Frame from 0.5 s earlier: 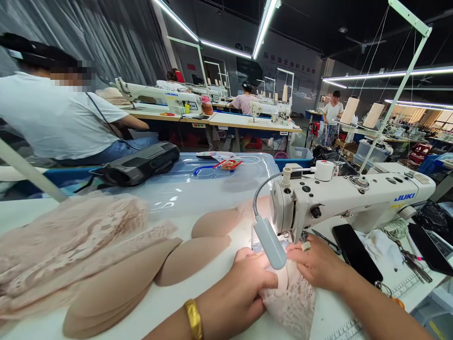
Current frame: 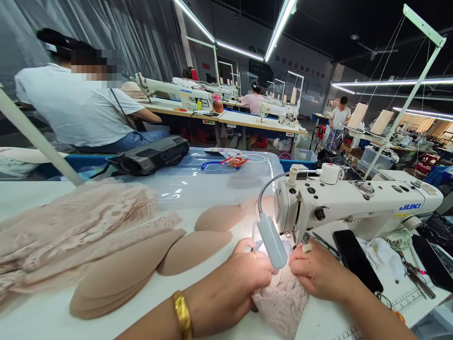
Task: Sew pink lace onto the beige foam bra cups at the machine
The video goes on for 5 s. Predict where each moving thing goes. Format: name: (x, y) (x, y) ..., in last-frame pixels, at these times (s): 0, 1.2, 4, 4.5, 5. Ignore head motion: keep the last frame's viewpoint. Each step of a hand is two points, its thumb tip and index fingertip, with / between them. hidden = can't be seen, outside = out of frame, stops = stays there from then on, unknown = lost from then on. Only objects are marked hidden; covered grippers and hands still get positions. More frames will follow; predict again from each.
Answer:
beige foam bra cup covered with pink lace: (281, 295) (277, 271) (275, 259) stops
left hand: (252, 295)/(256, 306) (252, 275)/(261, 281) unknown
right hand: (302, 270)/(301, 284) (305, 254)/(296, 257) (301, 250)/(295, 252) stops

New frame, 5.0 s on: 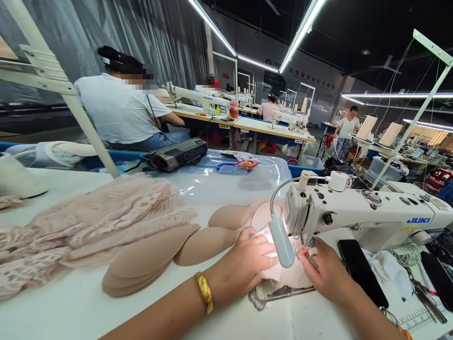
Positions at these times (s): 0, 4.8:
right hand: (305, 256)/(299, 258) (297, 332)/(284, 331)

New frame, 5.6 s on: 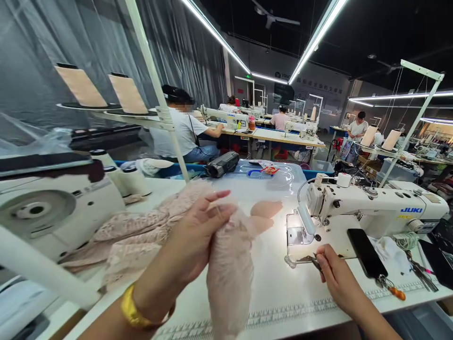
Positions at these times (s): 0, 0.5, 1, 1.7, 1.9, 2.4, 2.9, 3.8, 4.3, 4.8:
pink lace piece: (256, 289) (265, 287) (266, 285) (256, 285) (263, 287) (261, 288) (270, 279) (277, 309) (277, 295) (281, 294)
pink lace piece: hidden hidden hidden (238, 321) (241, 325) (250, 317) (175, 248) stops
beige foam bra cup: (222, 229) (222, 229) (222, 229) (222, 229) (222, 229) (222, 229) (222, 229) (222, 229) (226, 228) (261, 254)
dark metal thread snips: (314, 262) (297, 273) (288, 261) (284, 256) (284, 252) (275, 266) (307, 262) (347, 257) stops
right hand: (319, 255)/(317, 263) (284, 282)/(285, 275) (290, 255)/(291, 264) (292, 251)/(286, 257) (288, 257)/(283, 247) (283, 267)/(282, 278) (327, 255)/(326, 248) (304, 288)/(300, 286) (298, 250)/(300, 260) (311, 239)/(300, 253)

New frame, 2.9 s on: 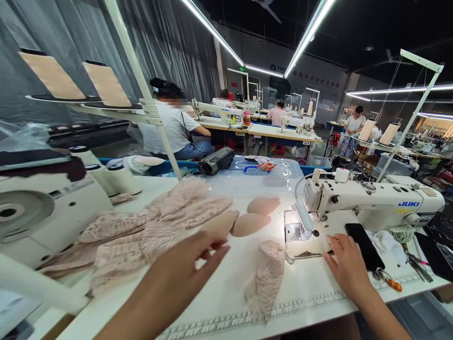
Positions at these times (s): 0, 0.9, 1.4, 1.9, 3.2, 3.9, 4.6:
pink lace piece: (268, 276) (275, 307) (275, 291) (278, 290) (266, 234) (265, 240) (273, 228)
beige foam bra cup: (221, 224) (221, 224) (221, 226) (258, 252) (288, 242) (289, 244) (298, 240)
dark metal thread snips: (305, 257) (344, 251) stops
left hand: (239, 255)/(231, 262) (278, 290)/(269, 284) (225, 233)/(229, 225) (256, 240)/(251, 245) (274, 252)/(279, 260) (286, 250)/(291, 255) (295, 237)/(294, 246)
right hand: (325, 250)/(324, 242) (302, 285)/(298, 282) (295, 246)/(297, 256) (309, 235)/(298, 249) (300, 247)/(296, 254) (308, 252)/(299, 257) (309, 243)/(310, 248)

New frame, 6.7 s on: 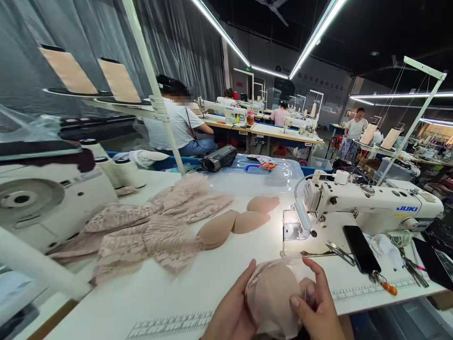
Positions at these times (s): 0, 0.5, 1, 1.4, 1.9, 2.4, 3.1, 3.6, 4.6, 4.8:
pink lace piece: (276, 297) (276, 297) (275, 292) (277, 288) (304, 279) (298, 265) (296, 263) (298, 258) (300, 247) (300, 243)
beige foam bra cup: (274, 297) (276, 297) (275, 293) (276, 290) (299, 274) (295, 255) (294, 253) (294, 247) (293, 238) (293, 235)
right hand: (294, 297)/(302, 261) (298, 293)/(298, 267) (299, 287)/(295, 267) (296, 288)/(298, 262) (307, 262)/(302, 253) (311, 243)/(305, 248) (315, 241)/(305, 245) (312, 243)/(306, 249) (315, 249)/(310, 253) (317, 244)/(310, 245)

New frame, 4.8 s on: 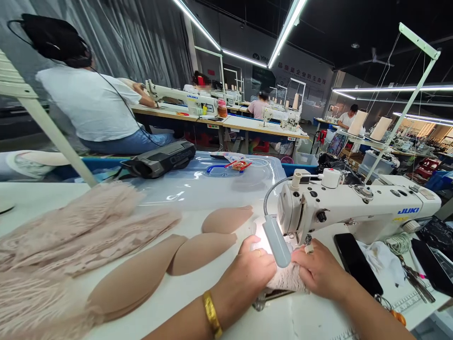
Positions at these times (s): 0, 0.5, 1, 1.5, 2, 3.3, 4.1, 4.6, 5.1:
pink lace piece: (282, 269) (281, 262) (274, 270) (276, 266) (277, 265) (277, 260) (264, 247) (266, 246) (260, 237)
beige foam bra cup: (273, 260) (273, 255) (271, 263) (272, 261) (273, 260) (273, 258) (267, 249) (267, 246) (262, 237)
left hand: (265, 264)/(268, 278) (272, 272)/(279, 275) (258, 307)/(280, 290) (256, 284)/(269, 280) (262, 269)/(277, 272) (266, 267)/(274, 274) (269, 284)/(270, 298) (272, 266)/(274, 276) unknown
right hand: (305, 268)/(295, 270) (303, 258)/(292, 256) (291, 279)/(280, 273) (301, 269)/(285, 268) (301, 265)/(284, 257) (305, 255)/(293, 254) (302, 277)/(299, 287) (300, 268)/(298, 276) (298, 264)/(293, 272)

